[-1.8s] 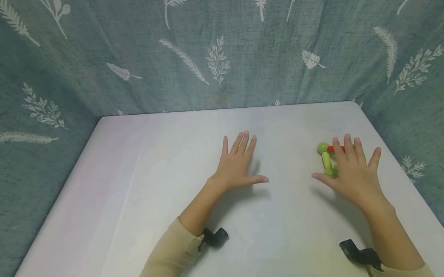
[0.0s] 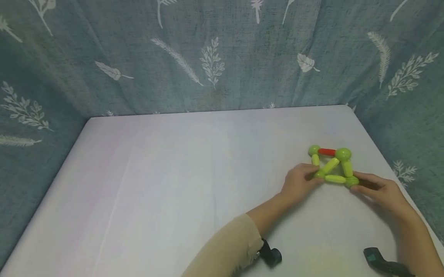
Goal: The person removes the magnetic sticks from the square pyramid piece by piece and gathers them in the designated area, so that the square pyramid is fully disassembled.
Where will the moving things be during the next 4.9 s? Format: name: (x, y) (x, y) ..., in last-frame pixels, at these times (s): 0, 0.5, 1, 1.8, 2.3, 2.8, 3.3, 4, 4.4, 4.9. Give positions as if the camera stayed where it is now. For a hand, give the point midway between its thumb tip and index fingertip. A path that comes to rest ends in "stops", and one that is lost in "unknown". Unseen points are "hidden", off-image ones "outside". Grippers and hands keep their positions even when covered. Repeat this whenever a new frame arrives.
green magnetic square frame: (333, 166) (315, 162) (294, 161) (251, 170) (237, 189) (237, 191) (234, 189) stops
green magnetic ball: (343, 155) (326, 150) (303, 148) (257, 158) (240, 177) (237, 179) (232, 175) (233, 177) (234, 180) (237, 183)
red magnetic stick: (327, 152) (311, 148) (288, 147) (245, 156) (229, 175) hidden hidden hidden hidden hidden
lime green magnetic stick: (330, 165) (314, 161) (292, 160) (248, 170) (232, 191) (230, 190) hidden hidden (234, 199) (238, 200)
lime green magnetic stick: hidden hidden hidden hidden (250, 173) (247, 175) (246, 175) (248, 176) (243, 174) (241, 172)
lime green magnetic stick: (347, 168) (330, 163) (308, 161) (264, 170) (249, 190) (247, 192) (246, 193) (247, 193) (252, 186) (251, 181)
left hand: (315, 173) (298, 170) (278, 170) (236, 182) (219, 199) (236, 181) (234, 178) (233, 177) (233, 182) (237, 185)
right hand: (344, 179) (329, 175) (307, 172) (266, 179) (243, 194) (240, 197) (241, 198) (244, 186) (243, 188) (235, 201)

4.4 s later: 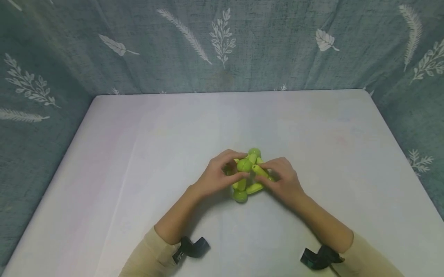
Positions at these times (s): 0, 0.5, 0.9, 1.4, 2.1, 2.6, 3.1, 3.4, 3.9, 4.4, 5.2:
green magnetic square frame: (248, 176) (248, 175) (248, 174) (248, 175) (246, 179) (247, 178) (247, 177) (245, 173) (247, 168) stops
green magnetic ball: (244, 166) (247, 169) (248, 168) (247, 166) (226, 144) (198, 127) (191, 118) stops
lime green magnetic stick: (242, 184) (247, 185) (249, 184) (249, 182) (245, 187) (245, 188) (246, 187) (246, 182) (249, 176) (252, 175) (254, 171)
lime green magnetic stick: (252, 159) (250, 158) (250, 157) (249, 159) (248, 163) (247, 162) (247, 161) (244, 158) (244, 154) stops
lime green magnetic stick: (261, 172) (261, 167) (262, 166) (262, 168) (259, 173) (259, 172) (259, 170) (257, 165) (257, 160) (257, 158) (257, 154)
left hand: (242, 167) (245, 171) (246, 170) (246, 167) (223, 142) (195, 126) (187, 115) (184, 118) (222, 163) (233, 169) (231, 170)
right hand: (251, 173) (243, 186) (243, 187) (244, 188) (240, 195) (240, 197) (241, 196) (241, 193) (244, 187) (247, 185) (251, 180)

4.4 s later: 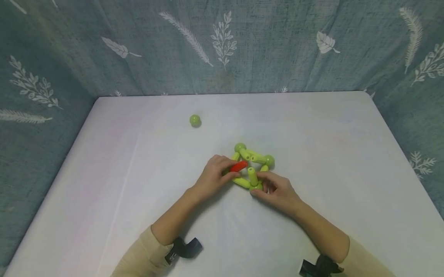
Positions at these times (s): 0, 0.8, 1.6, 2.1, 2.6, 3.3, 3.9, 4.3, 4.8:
red magnetic stick: (239, 166) (236, 166) (202, 142) (192, 141) (205, 146) (199, 142) (194, 138) stops
left hand: (234, 171) (232, 171) (197, 142) (187, 142) (200, 143) (196, 142) (189, 137) (197, 141) (241, 168)
right hand: (248, 186) (252, 181) (252, 180) (252, 180) (252, 180) (252, 180) (253, 179) (253, 182) (248, 185)

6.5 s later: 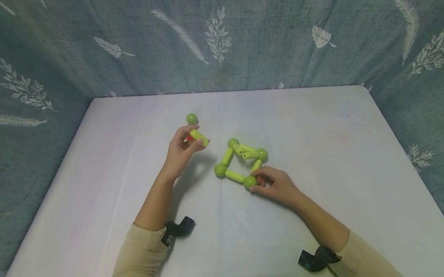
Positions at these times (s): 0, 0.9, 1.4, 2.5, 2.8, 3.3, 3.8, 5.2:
lime green magnetic stick: (199, 138) (176, 138) stops
lime green magnetic stick: (239, 150) (238, 149) (238, 150) (237, 147) (234, 150) (236, 157) (237, 157) (238, 163)
lime green magnetic stick: (251, 155) (251, 155) (251, 155) (251, 149) (248, 144) (246, 147) (238, 145) (240, 149)
left hand: (195, 133) (175, 138) (175, 136) (222, 144) (218, 151) (222, 163) (225, 168) (232, 167)
right hand: (245, 184) (245, 184) (245, 183) (249, 176) (256, 166) (250, 174) stops

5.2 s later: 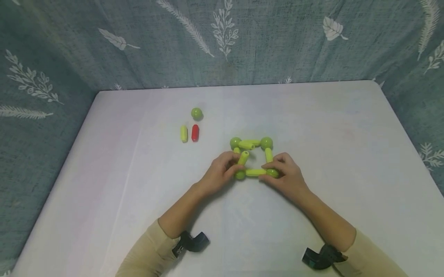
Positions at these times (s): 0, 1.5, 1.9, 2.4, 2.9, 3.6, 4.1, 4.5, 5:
lime green magnetic stick: (243, 159) (171, 134) stops
lime green magnetic stick: (246, 145) (246, 145) (245, 146) (244, 146) (244, 146) (244, 146) (240, 150) (239, 148) (235, 145)
left hand: (237, 163) (167, 136) (166, 138) (170, 139) (170, 136) (170, 136) (228, 150) (233, 150) (232, 148)

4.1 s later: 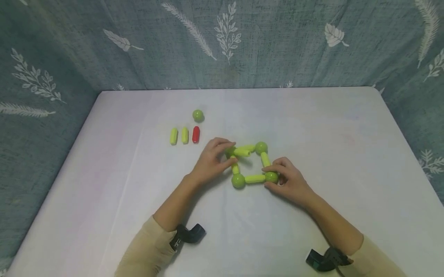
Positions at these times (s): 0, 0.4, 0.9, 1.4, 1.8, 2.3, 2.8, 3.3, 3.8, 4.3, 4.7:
lime green magnetic stick: (241, 152) (240, 150) (236, 147) (208, 130) (174, 129) (159, 137) (162, 137) stops
left hand: (229, 153) (234, 152) (233, 150) (207, 134) (171, 130) (156, 138) (158, 139) (155, 138) (192, 137) (236, 148) (236, 149)

